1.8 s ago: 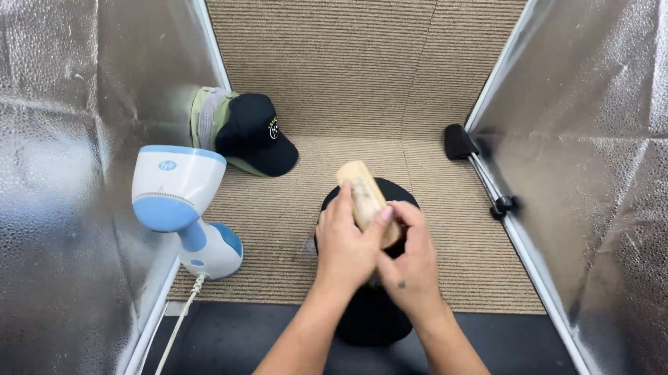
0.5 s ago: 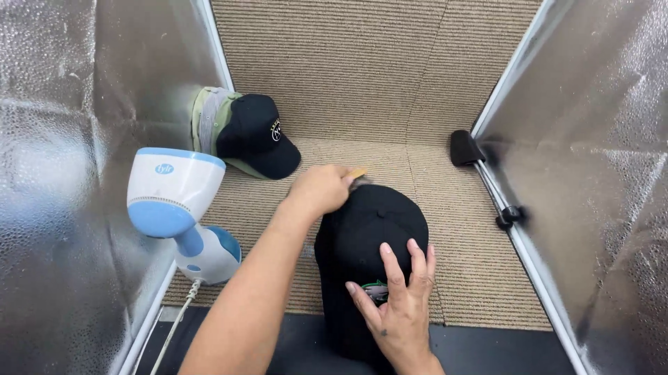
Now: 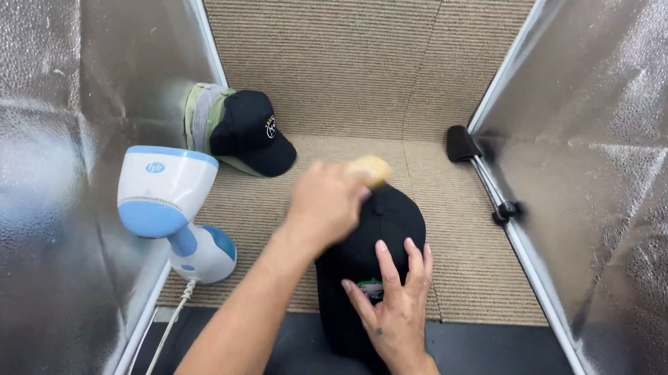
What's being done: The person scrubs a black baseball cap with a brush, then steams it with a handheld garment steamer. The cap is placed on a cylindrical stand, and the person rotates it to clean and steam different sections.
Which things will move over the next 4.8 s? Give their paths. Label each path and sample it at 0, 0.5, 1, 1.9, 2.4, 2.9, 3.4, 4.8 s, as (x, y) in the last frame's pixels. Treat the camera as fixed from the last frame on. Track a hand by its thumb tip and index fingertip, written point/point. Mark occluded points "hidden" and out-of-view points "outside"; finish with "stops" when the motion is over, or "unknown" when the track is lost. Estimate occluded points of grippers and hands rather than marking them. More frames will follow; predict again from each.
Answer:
wooden bristle brush: (357, 175) (304, 219) (340, 173) (376, 186) (328, 187) (350, 189) (320, 194) (307, 225)
left hand: (363, 193)/(371, 178) (313, 207)/(321, 213) (350, 179)/(343, 174) (382, 190)/(383, 180) (347, 186)/(338, 191) (353, 191)/(349, 186) (323, 186)/(324, 194) (311, 240)/(299, 215)

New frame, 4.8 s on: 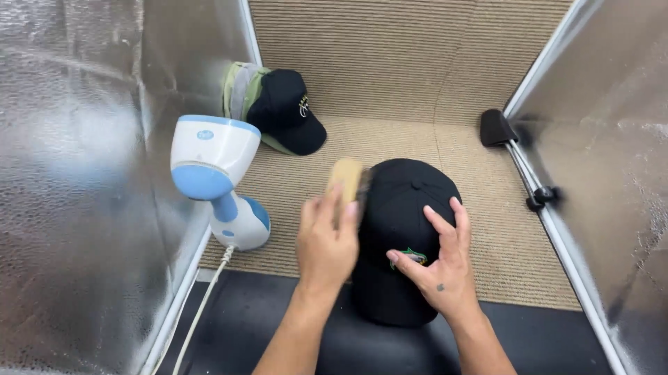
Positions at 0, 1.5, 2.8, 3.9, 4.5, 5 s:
wooden bristle brush: (347, 194) (417, 167) (341, 199) (422, 204) (409, 180) (401, 184)
left hand: (350, 208)/(338, 185) (417, 181)/(415, 171) (340, 200)/(336, 202) (385, 195)/(377, 170) (384, 198)/(366, 175) (384, 198)/(365, 175)
right hand: (394, 260)/(426, 212) (394, 259)/(425, 210) (395, 257)/(426, 211) (423, 230)/(427, 198) (412, 197)/(416, 174) (404, 203)/(403, 178)

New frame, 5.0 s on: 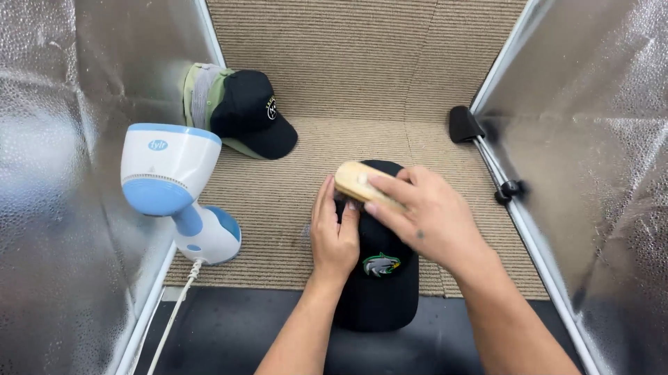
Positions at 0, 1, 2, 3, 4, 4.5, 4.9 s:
wooden bristle brush: (369, 187) (401, 187) (438, 208) (409, 183) (408, 222) (382, 230) (370, 316)
left hand: (353, 202)/(334, 178) (354, 165)/(345, 162) (361, 167)/(359, 158) stops
right hand: (373, 207)/(372, 181) (404, 193)/(404, 168) (440, 220)/(454, 196) (409, 203)/(419, 183) (418, 252)/(424, 219) (396, 257)/(397, 223) (378, 343)/(381, 318)

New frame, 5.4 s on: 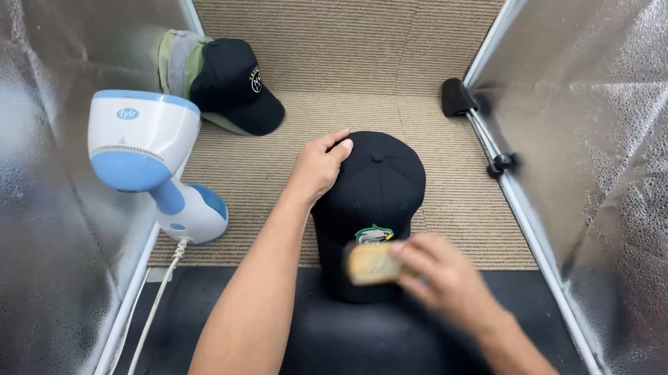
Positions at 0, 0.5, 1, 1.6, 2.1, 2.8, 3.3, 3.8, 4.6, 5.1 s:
wooden bristle brush: (382, 264) (406, 190) (456, 184) (376, 171) (354, 179) (375, 254) (323, 208) (306, 178) (323, 143) (309, 171)
left hand: (349, 144)/(350, 131) (350, 143)/(349, 131) (354, 157)/(357, 148) (385, 190)/(358, 152) (353, 203)/(329, 164) (374, 271)/(363, 233) (332, 227)/(300, 195) (318, 179)/(294, 173) (332, 154)/(312, 144) (303, 167)/(308, 176)
right hand: (398, 275)/(395, 248) (409, 213)/(430, 179) (423, 215)/(483, 185) (411, 154)/(398, 143) (355, 131)/(355, 128) (354, 133)/(350, 138) (368, 126)/(372, 130) (389, 129)/(380, 135) (377, 184)/(390, 169) (344, 216)/(385, 176)

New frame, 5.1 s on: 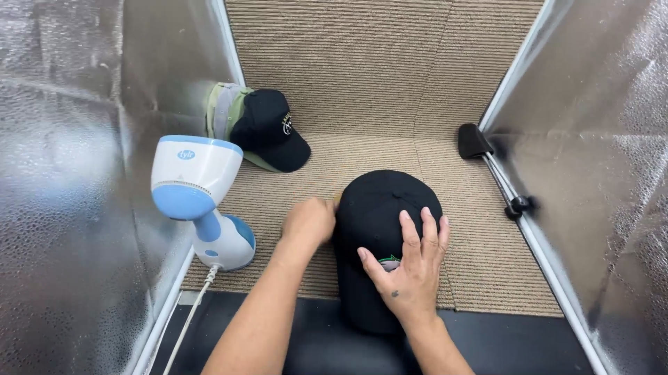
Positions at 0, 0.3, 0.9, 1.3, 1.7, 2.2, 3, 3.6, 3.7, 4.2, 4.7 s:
wooden bristle brush: (332, 208) (322, 198) (409, 197) (327, 235) (330, 229) (360, 198) (372, 177) (371, 176) (339, 204) (390, 171) (427, 189)
left hand: (326, 204)/(330, 212) (315, 194)/(313, 195) (416, 222)/(405, 204) (322, 232)/(317, 245) (331, 231)/(323, 242) (364, 218)/(354, 195) (377, 178)/(362, 180) (370, 173)/(359, 187) (350, 196)/(348, 201) (398, 166)/(385, 176) (422, 195)/(415, 194)
right hand: (364, 253)/(403, 216) (368, 250)/(404, 219) (375, 272)/(411, 236) (367, 264)/(407, 233) (368, 265)/(409, 233) stops

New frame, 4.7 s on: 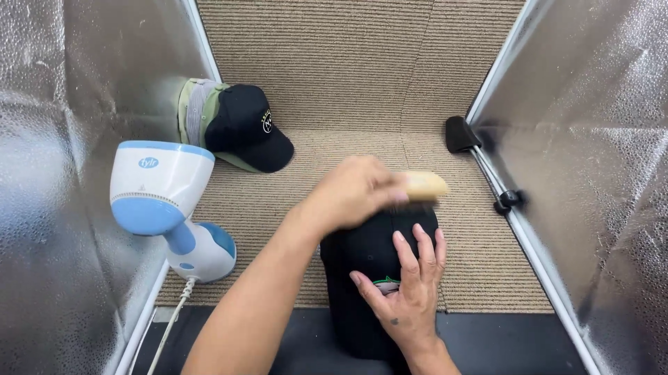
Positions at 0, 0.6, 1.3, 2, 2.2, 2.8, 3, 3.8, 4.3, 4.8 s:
wooden bristle brush: (411, 190) (412, 191) (390, 177) (324, 198) (321, 187) (374, 187) (334, 203) (380, 213) (439, 206) (439, 245)
left hand: (407, 196)/(400, 195) (407, 196)/(405, 192) (389, 171)/(392, 171) (331, 190)/(322, 203) (314, 187)/(312, 185) (369, 206)/(365, 193) (327, 214)/(318, 195) (366, 251)/(338, 214) (371, 211)/(351, 191) (367, 199)/(366, 183)
right hand: (353, 273)/(397, 238) (355, 274)/(399, 237) (356, 272)/(398, 236) (355, 273)/(396, 239) (353, 272)/(396, 238) (354, 272)/(396, 235) (355, 273)/(398, 238) (391, 241)/(384, 207) (453, 200)/(446, 183) (448, 258)/(459, 232)

